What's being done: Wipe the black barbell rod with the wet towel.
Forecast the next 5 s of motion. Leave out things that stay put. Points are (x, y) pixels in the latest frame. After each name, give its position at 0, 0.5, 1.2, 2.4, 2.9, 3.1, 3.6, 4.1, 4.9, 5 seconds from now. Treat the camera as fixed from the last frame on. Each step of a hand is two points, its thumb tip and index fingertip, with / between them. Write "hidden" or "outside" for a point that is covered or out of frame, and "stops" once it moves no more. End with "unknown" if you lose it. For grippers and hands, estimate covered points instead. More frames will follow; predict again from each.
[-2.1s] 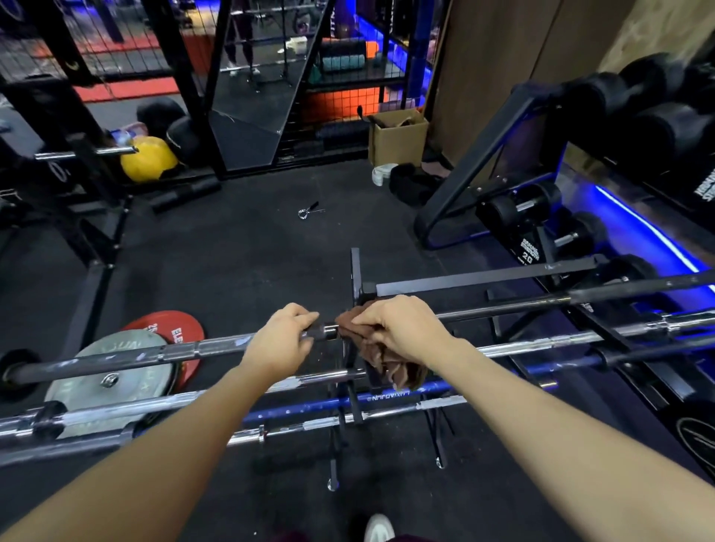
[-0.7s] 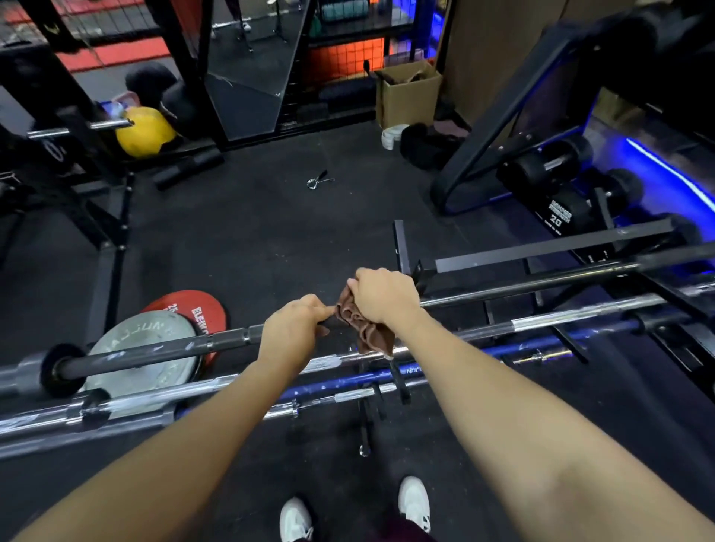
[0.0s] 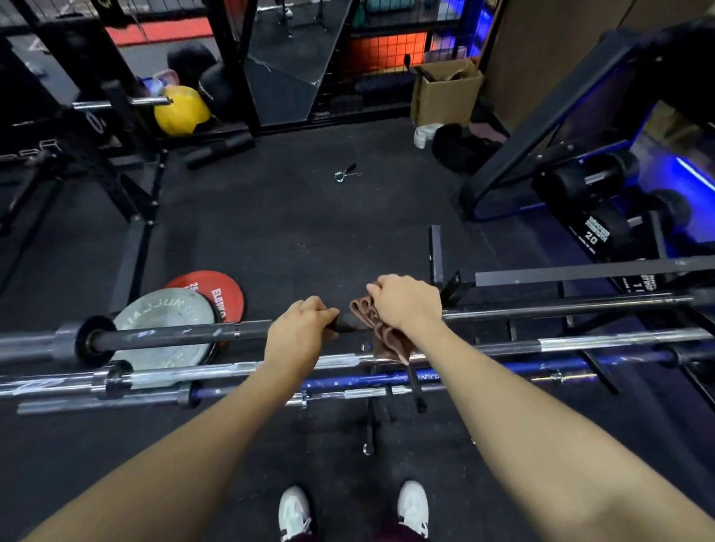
brown towel: (382, 326) (377, 332) (377, 326) (382, 336) (383, 336) (389, 321) (344, 322) (345, 321) (357, 318) (327, 320)
left hand: (337, 324)/(341, 308) (338, 324)/(342, 309) (337, 323)/(342, 307) (337, 325)/(339, 310) (339, 323)/(341, 310) (339, 325)/(340, 311) (312, 327)/(307, 314) (316, 330)/(314, 310) (317, 330)/(314, 318) (307, 328)/(303, 328)
right hand: (372, 276)/(377, 289) (367, 282)/(375, 296) (373, 273)/(380, 290) (362, 280)/(370, 290) (359, 279)/(372, 288) (375, 305)/(399, 301) (334, 304)/(357, 313) (339, 303)/(360, 316) (361, 295)/(375, 314) (325, 300)/(340, 316)

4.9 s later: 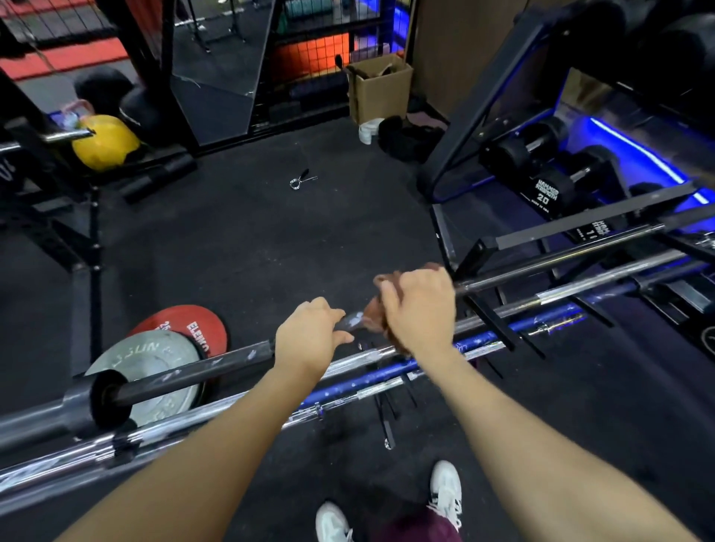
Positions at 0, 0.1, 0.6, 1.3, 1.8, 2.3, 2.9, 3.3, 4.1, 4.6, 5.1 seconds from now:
brown towel: (387, 306) (359, 315) (375, 303) (412, 301) (370, 316) (355, 321) (387, 312) (339, 312) (387, 301) (343, 343) (400, 329)
left hand: (351, 326)/(342, 316) (341, 327)/(335, 328) (326, 333)/(318, 319) (321, 331)/(316, 316) (320, 334)/(314, 321) (318, 333)/(313, 321) (321, 333)/(316, 317) (310, 338)/(298, 323) (311, 336)/(303, 319) (302, 323)/(309, 306) (375, 321)/(377, 288)
right hand: (387, 283)/(402, 298) (354, 295)/(369, 308) (365, 298)/(377, 305) (408, 282)/(416, 279) (365, 311)/(371, 299) (348, 319)/(352, 303) (382, 297)/(392, 291) (322, 317)/(333, 316) (378, 290)/(391, 294) (332, 298)/(332, 313) (405, 269)/(364, 287)

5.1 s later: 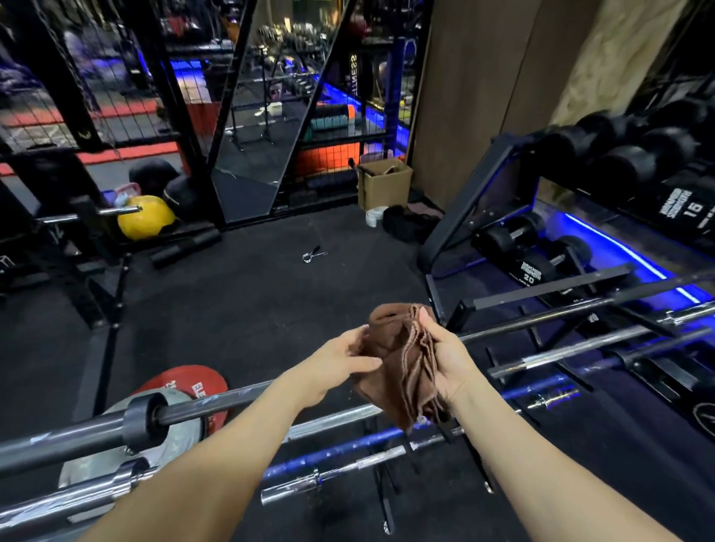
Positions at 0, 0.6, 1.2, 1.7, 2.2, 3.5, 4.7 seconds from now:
brown towel: (400, 363) (402, 357) (401, 324) (397, 342) (401, 361) (396, 355) (383, 353)
left hand: (381, 359)/(382, 335) (394, 305)/(404, 330) (367, 342)/(363, 316) (350, 376)/(345, 351) (340, 395)/(340, 374) (343, 374)/(340, 356) (344, 374)/(342, 355)
right hand: (403, 313)/(374, 329) (422, 362)/(405, 348) (414, 324)/(426, 312) (400, 356)/(413, 355) (381, 336)/(392, 339) (387, 365)/(392, 348) (375, 374)/(382, 348)

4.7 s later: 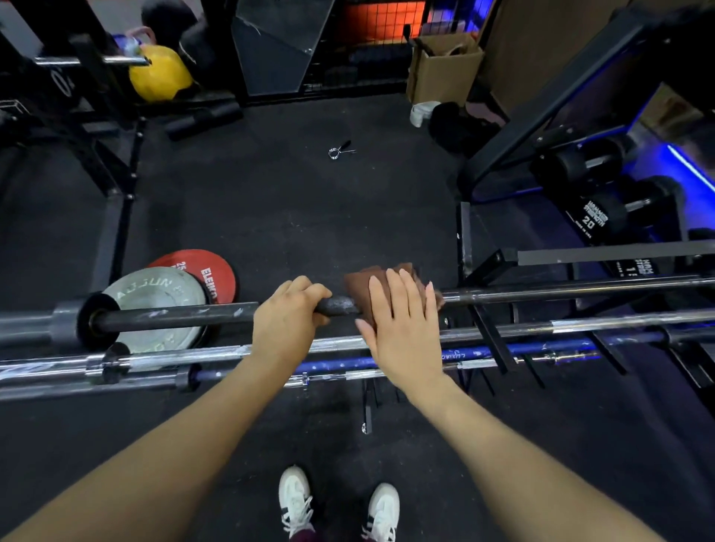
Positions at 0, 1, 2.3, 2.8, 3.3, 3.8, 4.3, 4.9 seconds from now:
brown towel: (380, 294) (360, 302) (348, 323) (326, 324) (310, 327) (302, 326) (300, 326) (399, 280)
left hand: (325, 311)/(327, 287) (326, 311)/(326, 293) (296, 312)/(301, 290) (279, 320)/(278, 294) (280, 319)/(278, 297) (279, 314)/(278, 292) (278, 315)/(279, 290) (348, 305)/(334, 268)
right hand: (363, 318)/(380, 287) (350, 298)/(364, 287) (323, 272)/(333, 285) (316, 296)/(335, 286) (302, 290)/(316, 291) (292, 292)/(309, 291) (290, 286)/(305, 288) (422, 237)/(413, 237)

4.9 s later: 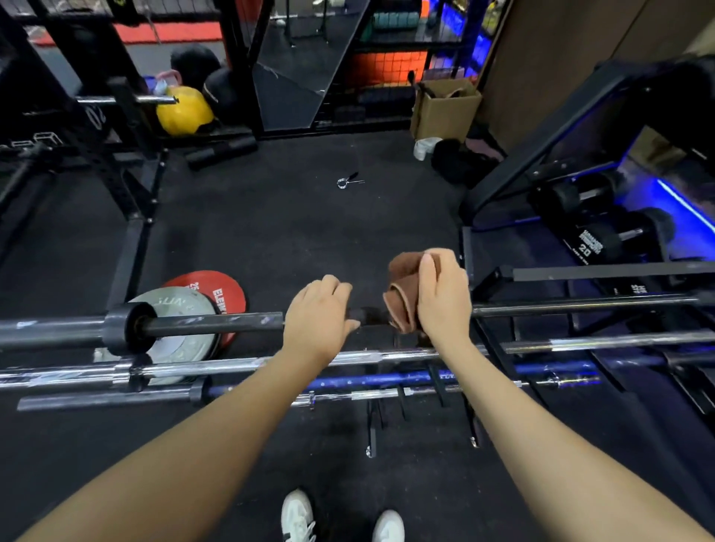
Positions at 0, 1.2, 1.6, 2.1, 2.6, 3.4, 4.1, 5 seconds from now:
brown towel: (408, 292) (397, 321) (389, 328) (420, 324) (336, 329) (408, 321) (382, 321) (369, 327)
left hand: (362, 315)/(350, 282) (351, 319)/(344, 301) (342, 318)/(343, 304) (349, 323)/(342, 298) (270, 332)/(275, 301) (334, 318)/(340, 289) (326, 327)/(333, 308) (331, 324)/(336, 306)
right hand: (428, 254)/(420, 255) (393, 274)/(395, 285) (385, 279)/(390, 289) (409, 302)/(422, 293) (322, 312)/(339, 297) (442, 292)/(442, 294) (387, 288)/(404, 292) (378, 295)/(394, 300)

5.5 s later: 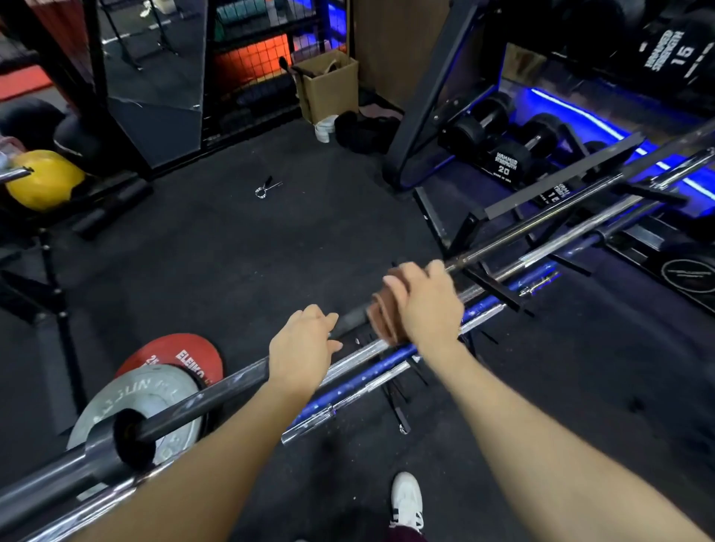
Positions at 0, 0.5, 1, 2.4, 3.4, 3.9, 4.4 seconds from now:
brown towel: (390, 311) (415, 298) (407, 298) (285, 372) (265, 384) (261, 374) (261, 380)
left hand: (338, 332)/(332, 314) (318, 342)/(318, 309) (300, 349)/(296, 317) (242, 380)/(246, 352) (208, 397)/(207, 373) (211, 449)/(203, 418) (200, 399)/(203, 370)
right hand: (390, 275)/(402, 273) (417, 264)/(427, 261) (406, 264)/(415, 260) (275, 337)/(291, 325) (251, 359)/(277, 342) (253, 377)/(273, 346) (254, 374)/(265, 345)

